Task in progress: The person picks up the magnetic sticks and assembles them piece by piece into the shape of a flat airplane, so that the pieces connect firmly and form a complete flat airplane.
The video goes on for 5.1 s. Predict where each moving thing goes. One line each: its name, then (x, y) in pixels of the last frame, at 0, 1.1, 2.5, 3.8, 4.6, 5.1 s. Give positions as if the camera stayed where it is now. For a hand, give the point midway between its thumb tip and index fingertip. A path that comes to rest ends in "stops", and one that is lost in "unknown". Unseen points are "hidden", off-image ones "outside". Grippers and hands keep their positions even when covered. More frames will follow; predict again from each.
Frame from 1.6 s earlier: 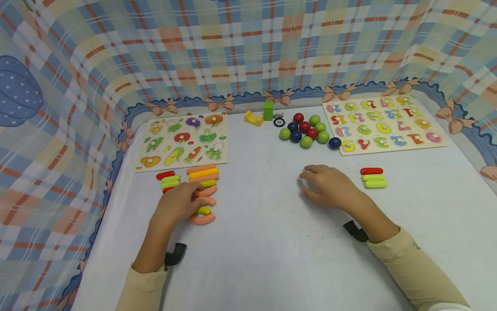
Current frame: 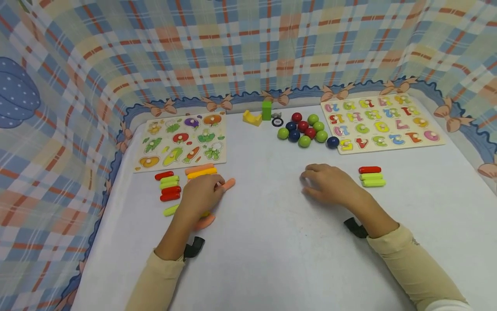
pink curved magnetic stick: (226, 186) (255, 176) (255, 177) (248, 178) (242, 183) (245, 178)
pink curved magnetic stick: (205, 201) (205, 201) (215, 194) (238, 201) (236, 205) (235, 206)
left hand: (228, 187) (251, 178) (221, 196) (239, 194) (235, 198) (235, 197)

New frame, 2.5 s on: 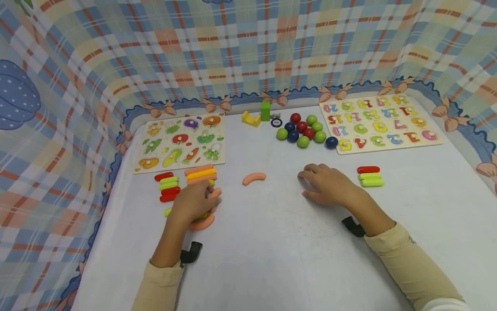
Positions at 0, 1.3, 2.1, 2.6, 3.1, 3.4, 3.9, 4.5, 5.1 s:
pink curved magnetic stick: (254, 177) (247, 178) (241, 183) (244, 179) (246, 178) (240, 172) (244, 178) (235, 185) (233, 181)
pink curved magnetic stick: (214, 194) (237, 202) stops
left hand: (220, 197) (238, 194) (234, 198) (234, 197) (235, 197) (235, 198) (235, 197) (234, 196) (224, 195)

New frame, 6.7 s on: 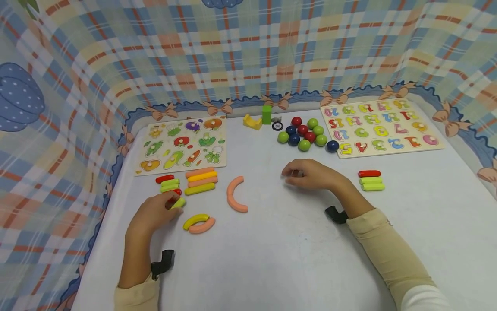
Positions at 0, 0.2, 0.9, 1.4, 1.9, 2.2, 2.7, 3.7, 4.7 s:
short lime green magnetic stick: (178, 205) (183, 204) (239, 177) (250, 177) (247, 179) (248, 180) (251, 174) (250, 181) (248, 183)
left hand: (185, 206) (187, 206) (241, 180) (250, 178) (244, 181) (245, 182) (252, 173) (247, 183) (247, 186)
right hand: (286, 179) (286, 179) (285, 179) (286, 179) (286, 178) (286, 179) (286, 178) (286, 178) (301, 154)

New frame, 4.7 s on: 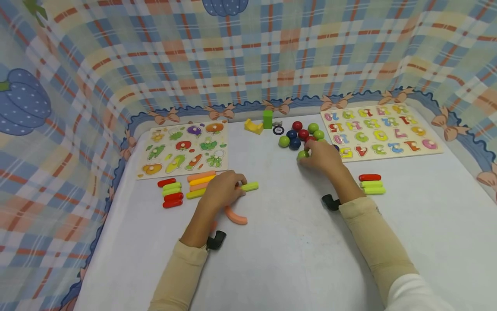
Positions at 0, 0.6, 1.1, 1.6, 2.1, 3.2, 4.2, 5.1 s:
pink curved magnetic stick: hidden hidden hidden (241, 190) (239, 191) (231, 196) stops
green magnetic ball: (303, 156) (267, 186) stops
short red magnetic stick: (172, 204) (172, 204) (172, 204) (172, 204) (172, 204) (177, 202) (263, 171) (266, 178)
left hand: (248, 189) (251, 189) (247, 189) (247, 191) (245, 191) (186, 205) (264, 166) (276, 181)
right hand: (302, 158) (265, 188) (265, 188) (267, 186) (284, 181) (287, 184) (286, 183) (324, 147)

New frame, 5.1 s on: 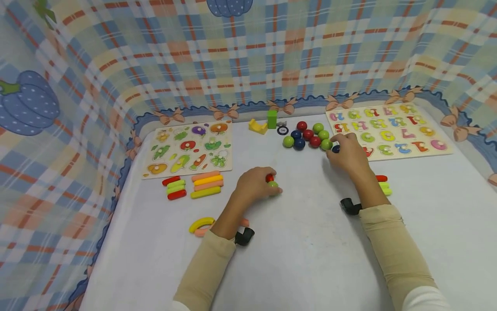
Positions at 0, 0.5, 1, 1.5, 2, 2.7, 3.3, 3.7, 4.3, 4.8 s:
dark blue magnetic ball: (335, 149) (318, 160) (277, 161) (272, 164) (273, 164) (273, 164) (273, 164) (273, 164) hidden hidden
yellow curved magnetic stick: (201, 222) (201, 222) (201, 222) (201, 222) (202, 217) (204, 211) (196, 204) (248, 163) (291, 162) (286, 162)
left hand: (280, 181) (281, 186) (282, 187) (281, 186) (235, 205) (214, 215) (205, 202) (252, 165) (289, 162) (285, 163)
right hand: (329, 147) (311, 163) (277, 163) (274, 162) (298, 173) (302, 177) (303, 176) (302, 175) (309, 167) (310, 167)

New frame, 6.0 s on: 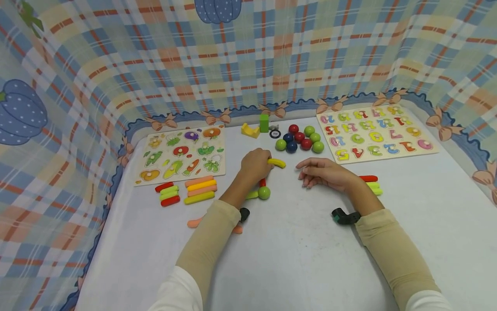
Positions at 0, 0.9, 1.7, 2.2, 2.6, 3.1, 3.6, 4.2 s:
green magnetic ball: (318, 148) (318, 148) (310, 160) (287, 168) stops
long yellow magnetic stick: (200, 198) (200, 198) (200, 198) (200, 198) (200, 198) (200, 198) (203, 199) (253, 180)
left hand: (273, 164) (271, 163) (271, 162) (271, 162) (267, 160) (202, 193) (206, 202) (255, 179)
right hand: (302, 168) (306, 159) (309, 160) (287, 167) (288, 168) (294, 170) stops

